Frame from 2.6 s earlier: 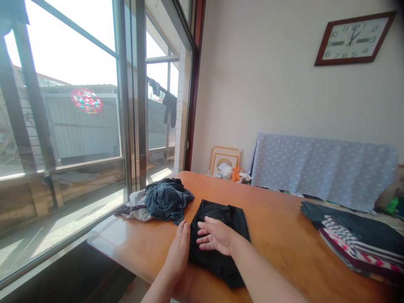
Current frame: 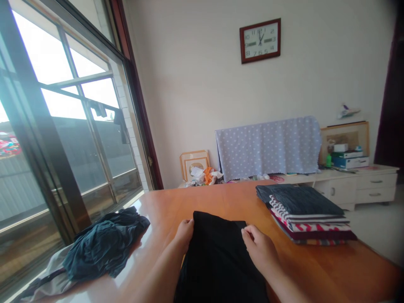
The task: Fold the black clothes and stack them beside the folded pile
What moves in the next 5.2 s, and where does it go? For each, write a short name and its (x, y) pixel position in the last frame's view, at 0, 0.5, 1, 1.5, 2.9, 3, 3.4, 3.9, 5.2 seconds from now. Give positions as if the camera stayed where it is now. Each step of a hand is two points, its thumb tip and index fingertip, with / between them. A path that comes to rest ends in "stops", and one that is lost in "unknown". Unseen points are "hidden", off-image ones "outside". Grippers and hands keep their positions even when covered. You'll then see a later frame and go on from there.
black shorts: (220, 261) (221, 276) (220, 287) (227, 293) (224, 291) (223, 292) (219, 285) (223, 259) (223, 266)
left hand: (197, 218)/(199, 225) (197, 237)/(192, 241) (178, 272)/(177, 266) outside/(199, 275) outside/(210, 275) outside/(208, 278) (205, 265)/(207, 262) (202, 223)/(206, 223) (216, 235)/(214, 226)
right hand: (244, 232)/(245, 240) (243, 236)/(243, 243) (242, 243)/(242, 248) (244, 242)/(244, 248) (252, 301)/(248, 295) outside/(249, 299) (241, 268)/(239, 270) (242, 220)/(243, 219) (220, 236)/(223, 224)

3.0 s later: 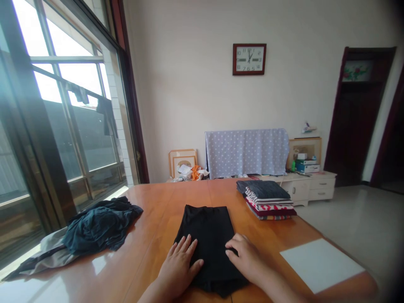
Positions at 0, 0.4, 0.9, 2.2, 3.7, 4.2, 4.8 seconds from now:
black shorts: (210, 246) (207, 242) (209, 232) (208, 237) (205, 247) stops
left hand: (202, 261)/(198, 240) (197, 230)/(198, 230) (194, 206)/(196, 206) (204, 215)/(202, 210) (172, 254)/(177, 245) outside/(203, 271) (201, 283)/(205, 279)
right hand: (229, 251)/(226, 248) (223, 230)/(221, 233) (225, 204)/(225, 204) (208, 215)/(210, 208) (238, 260)/(233, 248) (241, 296)/(231, 276) (235, 295)/(228, 274)

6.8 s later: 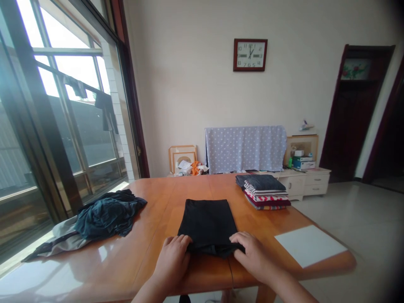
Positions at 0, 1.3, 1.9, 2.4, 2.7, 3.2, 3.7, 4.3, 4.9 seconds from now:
black shorts: (208, 227) (207, 219) (208, 221) (209, 216) (208, 219) (210, 218) (212, 221) (210, 219) (208, 218)
left hand: (184, 256)/(193, 248) (189, 211)/(189, 209) (189, 206)/(188, 205) (202, 208)/(203, 204) (205, 216)/(202, 208) (207, 219)/(201, 208) unknown
right hand: (240, 252)/(233, 248) (225, 210)/(223, 208) (225, 208)/(225, 205) (216, 207)/(213, 203) (214, 215)/(214, 205) (220, 206)/(219, 201) (226, 209)/(232, 213) (225, 211)/(230, 213) (222, 209)/(220, 210)

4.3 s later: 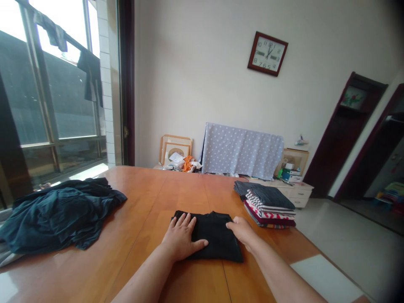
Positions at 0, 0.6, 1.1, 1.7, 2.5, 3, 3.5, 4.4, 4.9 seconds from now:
black shorts: (208, 235) (207, 234) (195, 235) (179, 241) (184, 238) (203, 238) (203, 238) (202, 226) (199, 253)
left hand: (207, 242)/(197, 219) (207, 244)/(200, 222) (202, 246)/(198, 219) (176, 203)/(191, 213) (182, 203)/(184, 203) (181, 209)/(174, 212) (180, 229)/(178, 225) (180, 217)/(183, 218) (176, 206)/(175, 209)
right hand: (226, 225)/(232, 228) (226, 225)/(222, 224) (198, 218)/(199, 216) (179, 228)/(180, 222) (194, 211)/(192, 221) (238, 226)/(237, 220) (225, 228)/(227, 217) (232, 230)/(226, 226) (217, 231)/(214, 237)

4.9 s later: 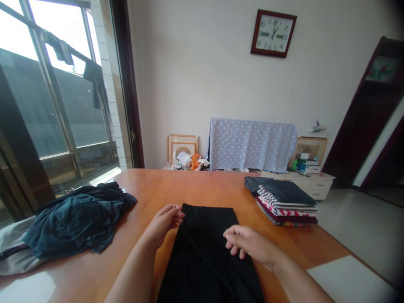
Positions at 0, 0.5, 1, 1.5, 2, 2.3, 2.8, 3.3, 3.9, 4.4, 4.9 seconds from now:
black shorts: (210, 257) (203, 260) (203, 259) (204, 259) (204, 259) (205, 251) (209, 269) (213, 271) (218, 273) (215, 252) (210, 225)
left hand: (182, 208)/(182, 211) (184, 213)/(185, 217) (182, 214)/(182, 217) (181, 218)/(182, 217) (197, 225)/(197, 216) (205, 241)/(199, 219) (207, 243)/(200, 220) (199, 251)/(195, 231) outside (191, 287)/(193, 289) (199, 205)/(196, 214)
right hand: (227, 234)/(225, 240) (201, 252)/(201, 251) (200, 285)/(195, 252) (207, 282)/(207, 247) (208, 282)/(207, 246) (208, 282)/(207, 245) (220, 260)/(217, 239) (260, 283)/(249, 268) outside (261, 280)/(258, 283) (233, 207)/(232, 213)

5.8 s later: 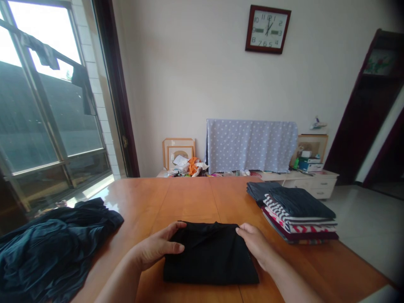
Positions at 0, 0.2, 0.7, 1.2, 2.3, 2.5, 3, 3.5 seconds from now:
left hand: (182, 248)/(188, 226) (183, 249)/(188, 230) (185, 232)/(184, 223) (185, 221)/(186, 216) (202, 241)/(198, 225) (202, 244)/(199, 226) (182, 223)/(182, 221) (181, 227)/(176, 226)
right hand: (237, 228)/(239, 236) (238, 228)/(241, 237) (239, 227)/(240, 234) (237, 227)/(234, 218) unknown

